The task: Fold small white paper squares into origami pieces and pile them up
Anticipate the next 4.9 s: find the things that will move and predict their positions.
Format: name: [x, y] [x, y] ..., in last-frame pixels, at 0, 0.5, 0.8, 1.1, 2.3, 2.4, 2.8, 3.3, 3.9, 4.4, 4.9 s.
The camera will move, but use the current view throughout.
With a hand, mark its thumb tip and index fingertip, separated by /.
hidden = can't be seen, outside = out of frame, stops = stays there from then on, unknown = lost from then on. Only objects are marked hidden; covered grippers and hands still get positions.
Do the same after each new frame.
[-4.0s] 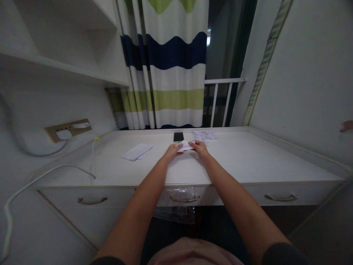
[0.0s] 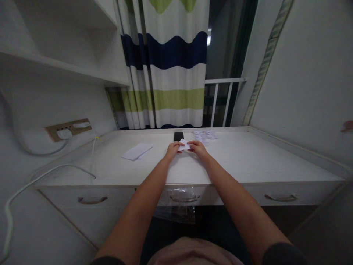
left hand: [180, 146]/[184, 146] [180, 145]/[183, 144] [184, 146]/[185, 144] [185, 148]/[185, 143] [184, 146]/[184, 145] [184, 146]/[184, 144] [182, 145]/[182, 145] [182, 144]/[182, 145] [183, 143]/[183, 146] [183, 141]/[183, 147] [187, 148]/[185, 150]
right hand: [189, 147]/[188, 144] [188, 147]/[187, 144] [187, 147]/[187, 143] [188, 147]/[187, 142] [188, 145]/[187, 144] [188, 145]/[188, 144] [190, 144]/[189, 144] [190, 141]/[191, 143] [191, 139]/[193, 143] [192, 139]/[194, 143] [189, 142]/[191, 145]

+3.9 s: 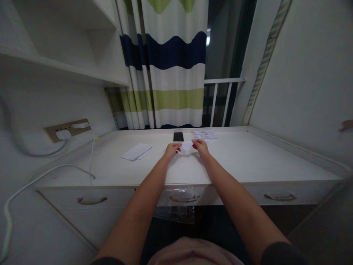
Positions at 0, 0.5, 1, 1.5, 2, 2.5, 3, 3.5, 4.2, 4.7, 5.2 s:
folded white origami paper: [186, 146] [187, 145] [186, 150] [186, 152] [186, 153] [184, 145] [185, 146] [184, 146] [183, 146] [184, 145] [188, 148]
left hand: [183, 144]/[183, 146] [183, 141]/[183, 147] [187, 148]/[185, 150] [186, 150]/[185, 151] [187, 150]/[186, 151] [183, 146]/[181, 146] [187, 148]/[183, 145] [187, 150]/[183, 145] [187, 149]/[182, 145] [186, 149]/[182, 143] [188, 152]/[186, 144]
right hand: [191, 139]/[192, 143] [192, 139]/[194, 143] [188, 142]/[190, 145] [186, 147]/[187, 147] [186, 148]/[186, 148] [186, 146]/[189, 144] [184, 146]/[186, 146] [184, 147]/[186, 146] [184, 148]/[185, 145] [185, 147]/[185, 144] [188, 149]/[187, 146]

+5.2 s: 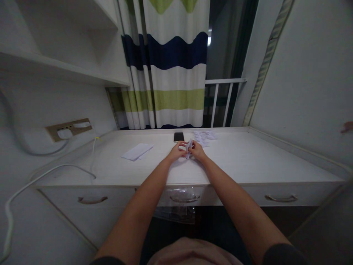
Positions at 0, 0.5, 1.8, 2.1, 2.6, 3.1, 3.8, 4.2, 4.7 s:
left hand: [189, 152]/[186, 144] [188, 154]/[188, 145] [184, 144]/[185, 145] [186, 149]/[184, 144] [188, 149]/[186, 147] [187, 148]/[186, 147] [187, 148]/[186, 147] [188, 152]/[187, 151] [185, 144]/[184, 144]

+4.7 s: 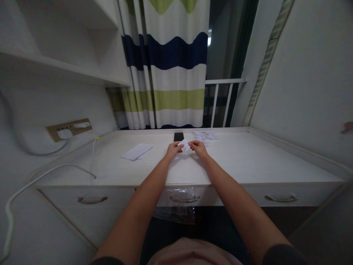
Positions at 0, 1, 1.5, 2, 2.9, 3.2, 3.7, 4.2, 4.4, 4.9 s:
right hand: [188, 143]/[188, 145] [185, 145]/[189, 145] [185, 148]/[187, 143] [185, 146]/[188, 143] [186, 145]/[189, 144] [185, 147]/[188, 146] [186, 146]/[188, 147] [185, 146]/[187, 148] [185, 147]/[186, 147] [184, 150]/[186, 147]

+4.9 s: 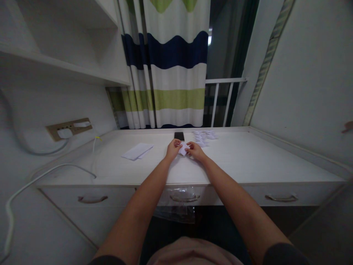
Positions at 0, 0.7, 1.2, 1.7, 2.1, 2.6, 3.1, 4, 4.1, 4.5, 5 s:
right hand: [184, 149]/[186, 147] [187, 145]/[189, 142] [189, 145]/[190, 142] [188, 145]/[190, 143] [186, 145]/[188, 144] [186, 146]/[186, 144] [188, 146]/[186, 144] [190, 145]/[187, 144] [189, 146]/[186, 144] [189, 146]/[186, 145] [189, 142]/[188, 141]

